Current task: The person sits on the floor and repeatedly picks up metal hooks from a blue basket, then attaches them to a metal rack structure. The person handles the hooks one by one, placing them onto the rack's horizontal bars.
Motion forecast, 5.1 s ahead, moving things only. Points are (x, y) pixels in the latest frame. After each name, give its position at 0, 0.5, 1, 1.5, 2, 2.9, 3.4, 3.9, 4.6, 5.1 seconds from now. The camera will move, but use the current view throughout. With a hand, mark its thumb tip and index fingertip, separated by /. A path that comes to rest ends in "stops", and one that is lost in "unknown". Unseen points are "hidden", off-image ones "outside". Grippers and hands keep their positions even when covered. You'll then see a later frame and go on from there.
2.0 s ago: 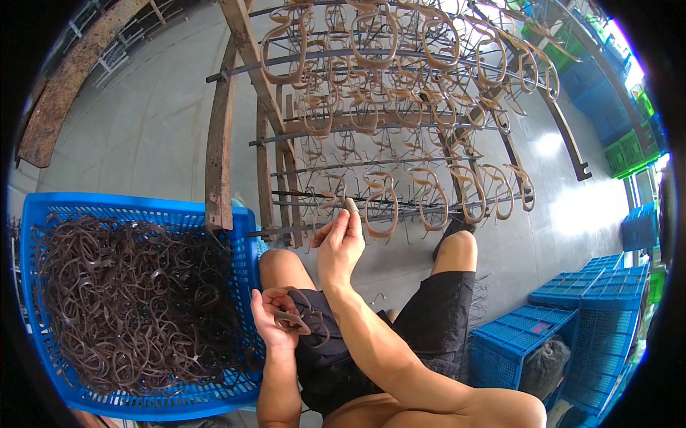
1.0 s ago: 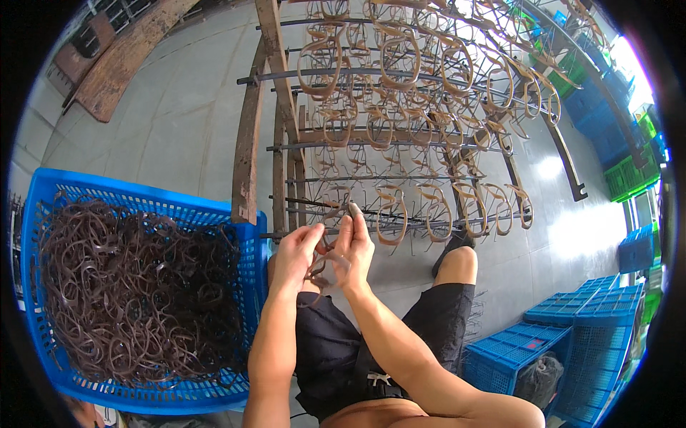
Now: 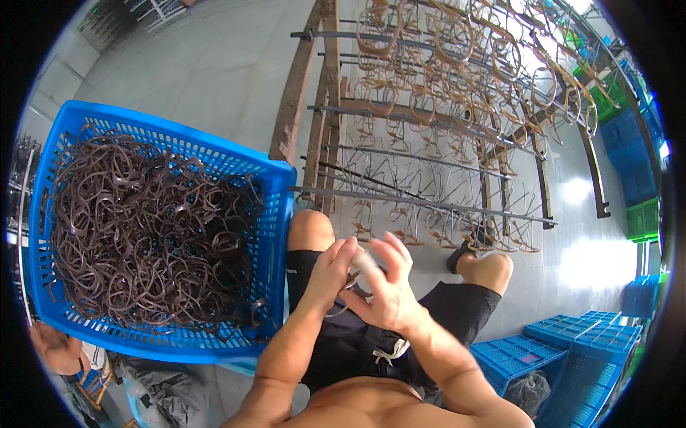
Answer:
brown eyeglass frame: (348, 289) (381, 312) (446, 300) (538, 251) (560, 236) (544, 215) (535, 216) (535, 217) (537, 215) (540, 221)
brown eyeglass frame: (341, 300) (361, 310) (361, 293) (353, 207) (360, 213) (359, 226) (353, 217) (350, 216) (340, 236) (417, 303)
left hand: (349, 238)/(360, 249) (365, 323)/(360, 305) (351, 249)/(335, 273) (351, 181)/(348, 185) (351, 189)/(348, 194) (361, 193)/(359, 198) (350, 190)/(348, 191) (350, 187)/(348, 190) (340, 209)/(326, 194) (416, 295)/(413, 290)
right hand: (350, 291)/(356, 256) (385, 305)/(388, 302) (457, 289)/(455, 289) (552, 266)/(547, 265) (564, 250)/(560, 246) (553, 227)/(549, 224) (547, 221)/(542, 220) (545, 224)/(538, 225) (545, 225)/(546, 223) (436, 300)/(435, 284)

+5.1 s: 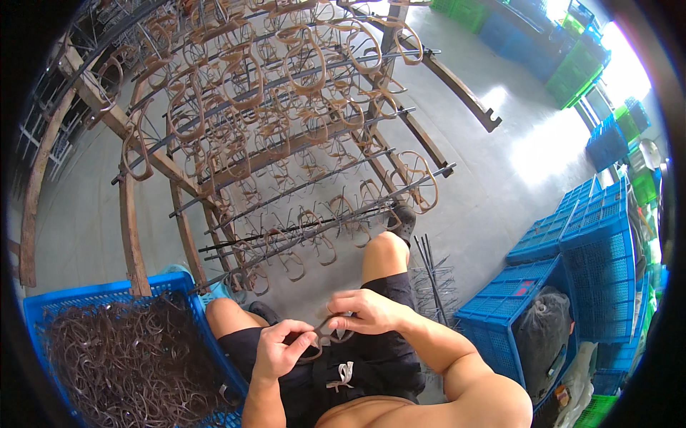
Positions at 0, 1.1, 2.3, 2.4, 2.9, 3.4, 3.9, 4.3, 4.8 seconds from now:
brown eyeglass frame: (324, 337) (384, 195) stops
brown eyeglass frame: hidden hidden (190, 352) (185, 352) (272, 306) (357, 211) (355, 210) (346, 208) (336, 207)
left hand: (312, 334)/(309, 330) (199, 355)/(195, 354) (181, 351)/(179, 349) (168, 358)/(174, 352) (244, 336)/(262, 329) (205, 363)/(194, 359) (197, 365)/(194, 365) stops
right hand: (333, 329)/(328, 314) (409, 199)/(402, 197) (393, 190)/(391, 184) (398, 189)/(394, 182) (314, 315)/(316, 285) (379, 223)/(376, 214) (377, 213)/(367, 223) (368, 211)/(359, 208) (357, 207)/(347, 207)

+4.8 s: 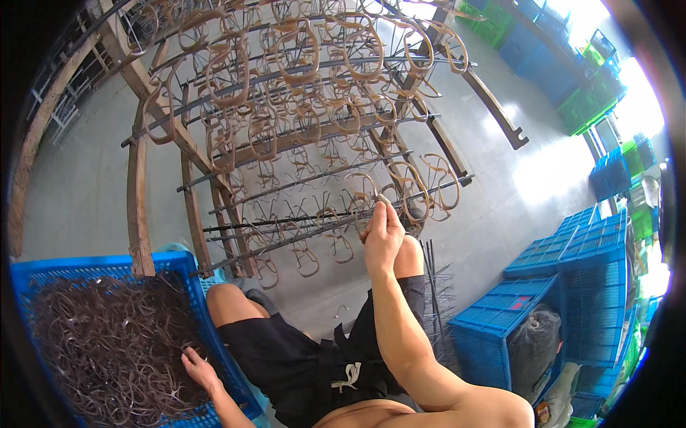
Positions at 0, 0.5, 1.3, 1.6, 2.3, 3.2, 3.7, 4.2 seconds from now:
brown eyeglass frame: (193, 353) (183, 337) (251, 321) (317, 322) (333, 213) (313, 216) (323, 225) (323, 225)
brown eyeglass frame: hidden (194, 353) (245, 340) (241, 333) (234, 320) (244, 326) (282, 325) (288, 233)
left hand: (187, 348)/(189, 349) (182, 352)/(184, 345) (225, 339)/(236, 339) (289, 323)/(292, 317) (206, 319)/(206, 309) (227, 325)/(230, 324) (241, 328)/(249, 322) (191, 328)/(182, 324)
right hand: (382, 204)/(372, 202) (374, 206)/(369, 201) (379, 203)/(373, 197) (384, 230)/(401, 214) (352, 222)/(341, 223) (325, 220)/(326, 209) (324, 268)/(338, 239) (300, 239)/(299, 227)

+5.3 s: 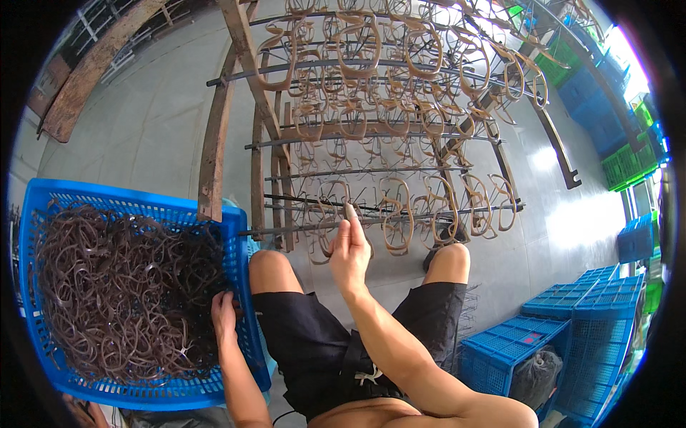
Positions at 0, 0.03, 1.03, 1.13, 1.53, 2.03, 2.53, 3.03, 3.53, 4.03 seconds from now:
metal hook rod loaded with eyeglass frames: (384, 219) (384, 219) (384, 219) (384, 219) (384, 219) (384, 221) (383, 222) (383, 221) (391, 214) (380, 203)
brown eyeglass frame: hidden hidden (241, 305) (253, 301) (317, 226) (303, 221) (294, 218) (294, 218) (288, 230) hidden
left hand: (228, 293)/(229, 294) (229, 291)/(230, 294) (232, 315)/(236, 310) (228, 310)/(213, 302) (223, 273)/(213, 265) (284, 236)/(285, 232) (278, 234)/(280, 232) (278, 231)/(282, 239) (270, 199)/(275, 213) (264, 233)/(263, 223)
right hand: (345, 222)/(348, 205) (342, 222)/(346, 206) (251, 299)/(249, 290) (262, 297)/(259, 288) (319, 240)/(325, 225) (313, 232)/(315, 217) (297, 231)/(304, 214) (298, 231)/(307, 213) (498, 258)/(490, 258) (497, 203)/(499, 200)

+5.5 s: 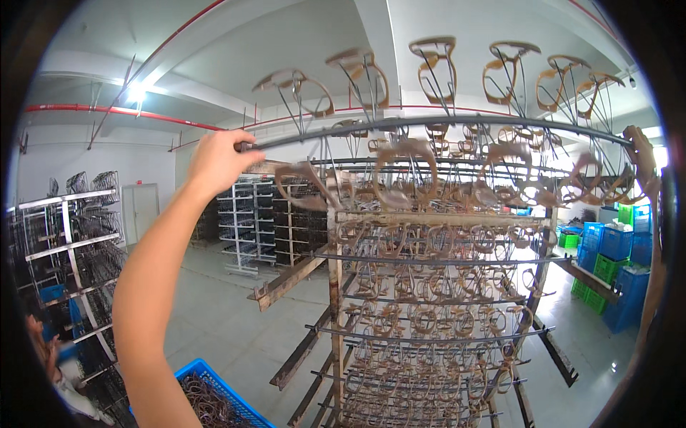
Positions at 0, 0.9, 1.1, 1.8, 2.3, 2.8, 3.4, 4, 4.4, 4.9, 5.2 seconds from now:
left hand: (259, 155)/(250, 141) (231, 356)/(217, 341) outside outside outside outside outside outside outside outside outside
right hand: (638, 144)/(637, 135) (586, 397)/(596, 389) outside outside outside outside outside outside outside outside outside

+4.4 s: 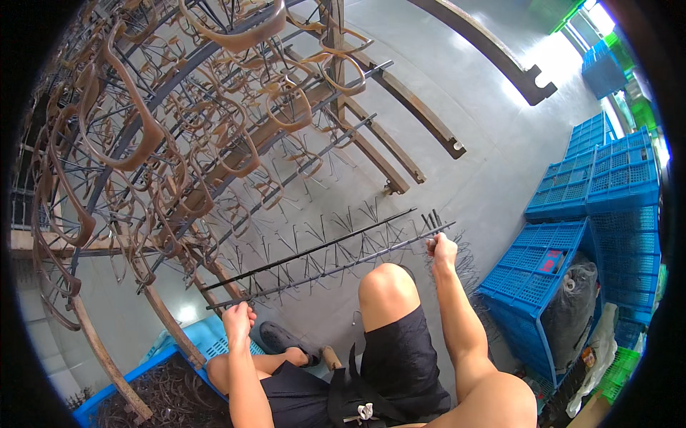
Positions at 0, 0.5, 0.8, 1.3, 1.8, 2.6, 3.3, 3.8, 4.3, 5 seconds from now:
empty gray metal hook rod: (338, 269) (350, 253) (362, 260) (370, 278) (373, 267) (351, 261) (351, 267) (360, 273) (360, 257) (359, 265)
empty black metal hook rod: (313, 249) (316, 242) (334, 247) (348, 262) (351, 251) (328, 241) (338, 249) stops
left hand: (245, 302)/(250, 309) (256, 290)/(263, 298) (272, 287)/(278, 293) (287, 304)/(291, 309) (289, 281)/(291, 288) (269, 281)/(273, 287) (272, 295)/(276, 301) (287, 305)/(291, 312) (271, 301)/(266, 289) (254, 291)/(251, 296)
right hand: (438, 233)/(433, 241) (448, 214)/(442, 224) (458, 221)/(454, 231) (453, 232)/(450, 243) (465, 239)/(459, 248) (458, 237)/(456, 245) (448, 246)/(440, 247) (453, 248)/(445, 249) (457, 235)/(450, 215) (453, 219)/(463, 223)

